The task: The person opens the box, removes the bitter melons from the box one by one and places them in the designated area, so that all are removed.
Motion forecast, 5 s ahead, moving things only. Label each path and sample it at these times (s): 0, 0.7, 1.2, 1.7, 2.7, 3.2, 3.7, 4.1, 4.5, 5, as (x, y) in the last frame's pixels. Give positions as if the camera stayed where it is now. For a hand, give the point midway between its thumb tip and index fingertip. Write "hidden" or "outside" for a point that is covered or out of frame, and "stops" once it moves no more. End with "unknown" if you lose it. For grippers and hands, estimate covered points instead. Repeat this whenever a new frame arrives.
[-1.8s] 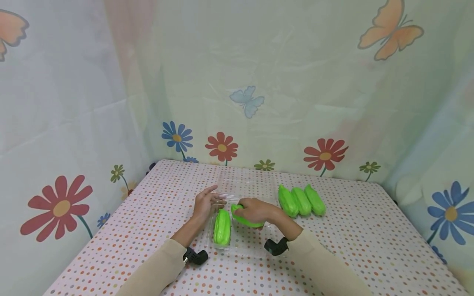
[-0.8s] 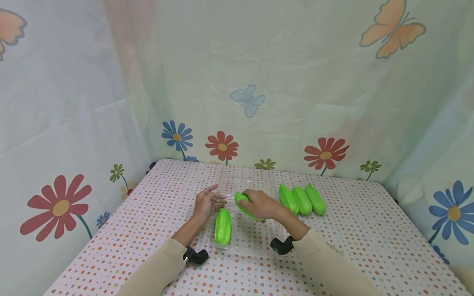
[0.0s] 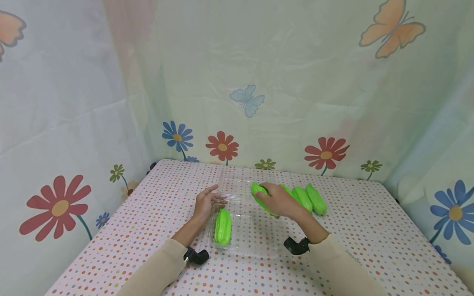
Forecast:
green bitter melon: (263, 200) (280, 199) (292, 197) (302, 196) (318, 187) (327, 184) (330, 185) (331, 188) (329, 193) (328, 197)
right hand: (266, 196) (284, 187) (297, 185) (308, 184) (328, 174) (341, 177) (343, 180) (347, 186) (344, 190) (342, 193)

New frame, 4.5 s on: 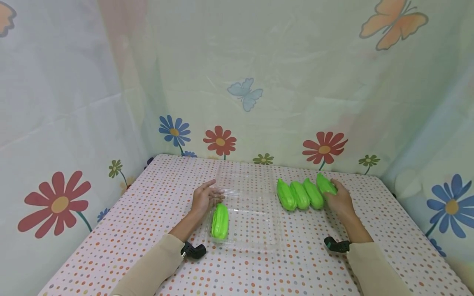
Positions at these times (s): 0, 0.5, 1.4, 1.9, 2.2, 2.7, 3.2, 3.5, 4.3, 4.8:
right hand: (342, 185) (340, 188) (340, 189) (340, 189) (341, 189) (345, 185) (341, 177) (335, 172) (311, 166) (293, 165)

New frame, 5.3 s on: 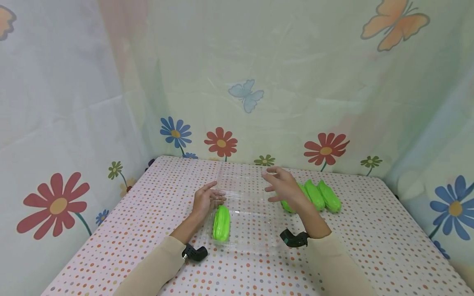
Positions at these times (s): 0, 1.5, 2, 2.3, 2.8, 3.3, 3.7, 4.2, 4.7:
green bitter melon: (221, 224) (221, 224) (221, 224) (221, 224) (221, 224) (222, 223) (222, 222) (226, 221) (229, 216)
right hand: (275, 172) (237, 204) (234, 207) (231, 216) (229, 219) (229, 220) (229, 216) (232, 211) (233, 205)

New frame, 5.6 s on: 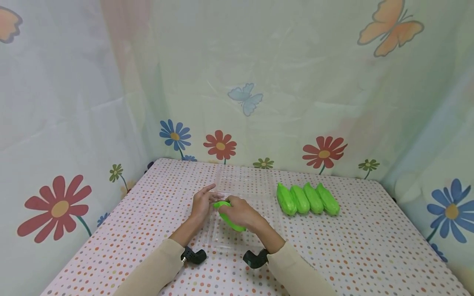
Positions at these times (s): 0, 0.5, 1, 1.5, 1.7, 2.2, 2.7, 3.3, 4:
green bitter melon: (230, 217) (236, 212) (256, 202) (269, 198) (275, 197) (289, 193) (303, 189) (320, 187) (336, 184)
right hand: (231, 207) (238, 201) (259, 190) (272, 188) (277, 186) (292, 178) (308, 176) (326, 173) (344, 171)

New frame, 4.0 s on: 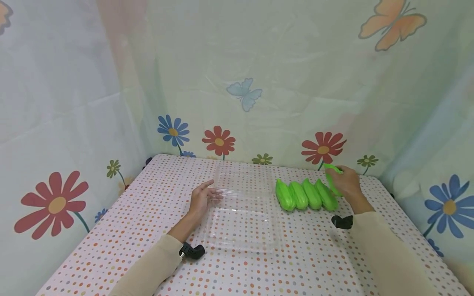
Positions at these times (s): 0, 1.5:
green bitter melon: (335, 180) (337, 193)
right hand: (343, 167) (350, 181)

